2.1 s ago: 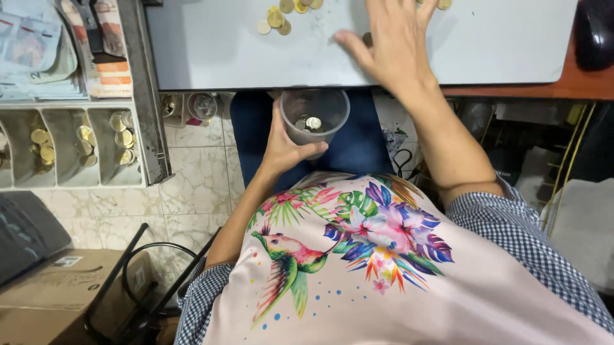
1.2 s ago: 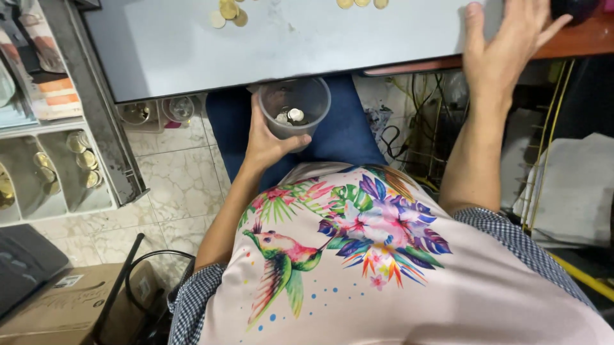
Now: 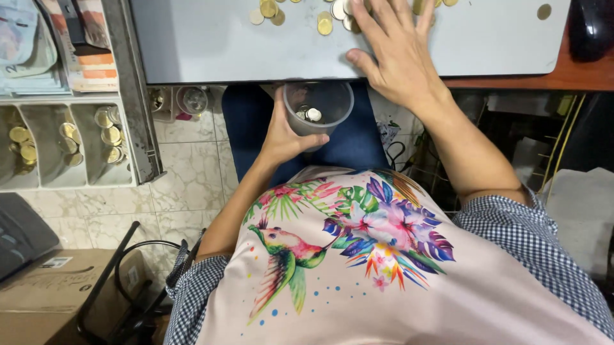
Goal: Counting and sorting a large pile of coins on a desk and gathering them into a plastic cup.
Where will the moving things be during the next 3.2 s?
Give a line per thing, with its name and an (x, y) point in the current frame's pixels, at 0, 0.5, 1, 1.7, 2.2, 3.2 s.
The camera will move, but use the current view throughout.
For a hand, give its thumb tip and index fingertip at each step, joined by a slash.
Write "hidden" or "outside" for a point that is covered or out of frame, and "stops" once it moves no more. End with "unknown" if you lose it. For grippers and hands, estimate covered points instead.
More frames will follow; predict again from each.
clear plastic cup: (318, 106) (329, 108) (332, 108) (327, 107) (324, 106) (329, 109)
pile of mixed coins: (338, 8) (352, 22) stops
silver coin: hidden (371, 53) (342, 100) hidden hidden hidden
silver coin: hidden hidden hidden (344, 13) (351, 43) (337, 75)
left hand: (327, 138)/(293, 83) (337, 141)/(306, 86) (340, 141)/(310, 84) (337, 137)/(311, 82) (337, 137)/(305, 79) (336, 142)/(304, 85)
right hand: (347, 52)/(351, 1) (366, 86)/(366, 47) (354, 124)/(348, 86) (329, 97)/(332, 47) (339, 101)/(346, 64) (345, 113)/(338, 71)

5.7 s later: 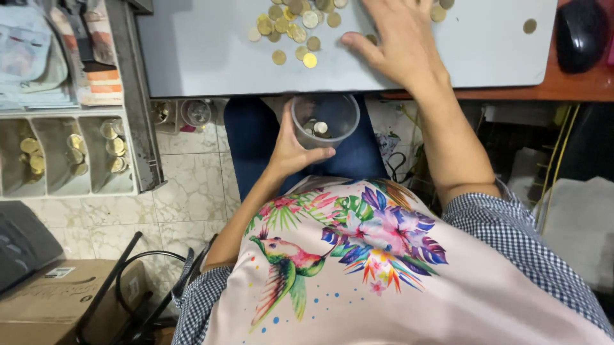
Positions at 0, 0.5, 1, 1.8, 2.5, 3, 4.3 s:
pile of mixed coins: (321, 15) (334, 18) (317, 27) (321, 21) (319, 20) hidden (314, 35)
right hand: (343, 35)/outside (330, 128)/(329, 82) (321, 57)/(336, 10) (379, 54)/(390, 10) (356, 8)/outside unknown

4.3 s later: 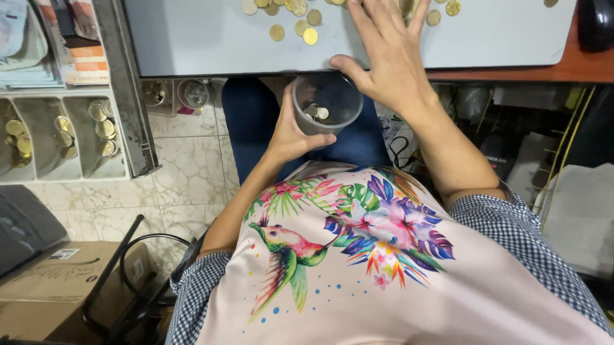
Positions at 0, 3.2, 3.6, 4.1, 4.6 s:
pile of mixed coins: (312, 6) (320, 10) (320, 10) (324, 8) outside

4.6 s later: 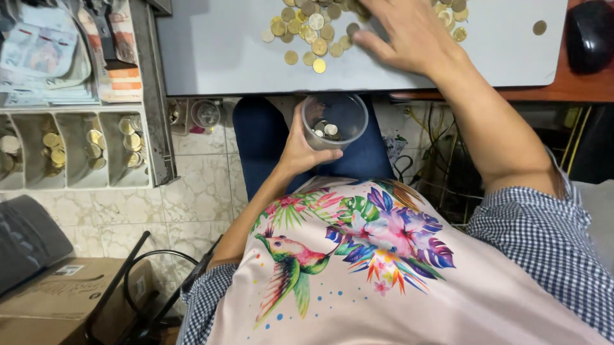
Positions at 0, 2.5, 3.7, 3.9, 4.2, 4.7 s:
pile of mixed coins: (334, 17) hidden hidden hidden (334, 40) (335, 34)

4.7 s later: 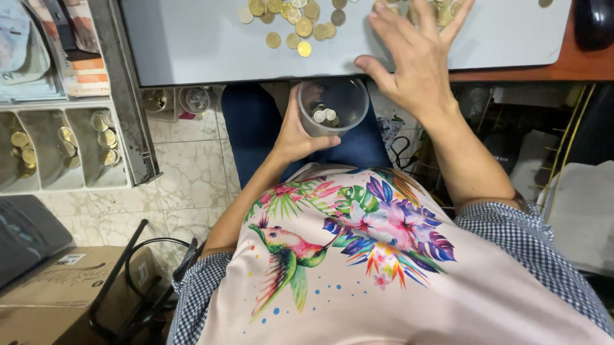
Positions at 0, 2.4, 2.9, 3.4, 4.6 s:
clear plastic cup: (333, 105) (322, 108) (330, 107) (332, 108) (307, 102)
pile of mixed coins: (321, 11) hidden hidden (317, 15) (415, 14)
left hand: (339, 141)/(309, 82) (330, 140)/(298, 84) (336, 139)/(306, 84) (337, 139)/(306, 82) (318, 136)/(278, 82)

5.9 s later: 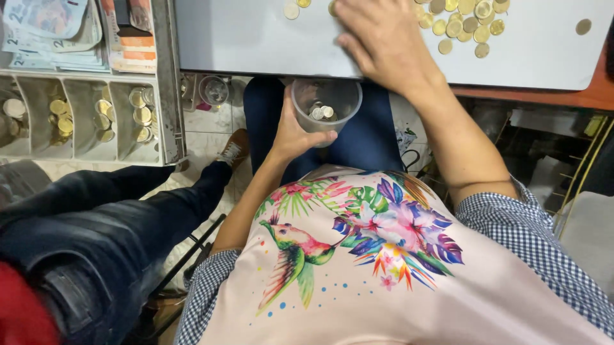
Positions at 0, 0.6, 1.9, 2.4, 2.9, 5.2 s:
pile of mixed coins: (459, 17) (463, 21) (447, 7) (447, 7) (447, 7) (452, 1)
right hand: (335, 36)/(337, 9) (354, 39)/(362, 13) (329, 72)/(328, 47) (331, 76)/(335, 41) (302, 48)/outside (328, 25)/outside

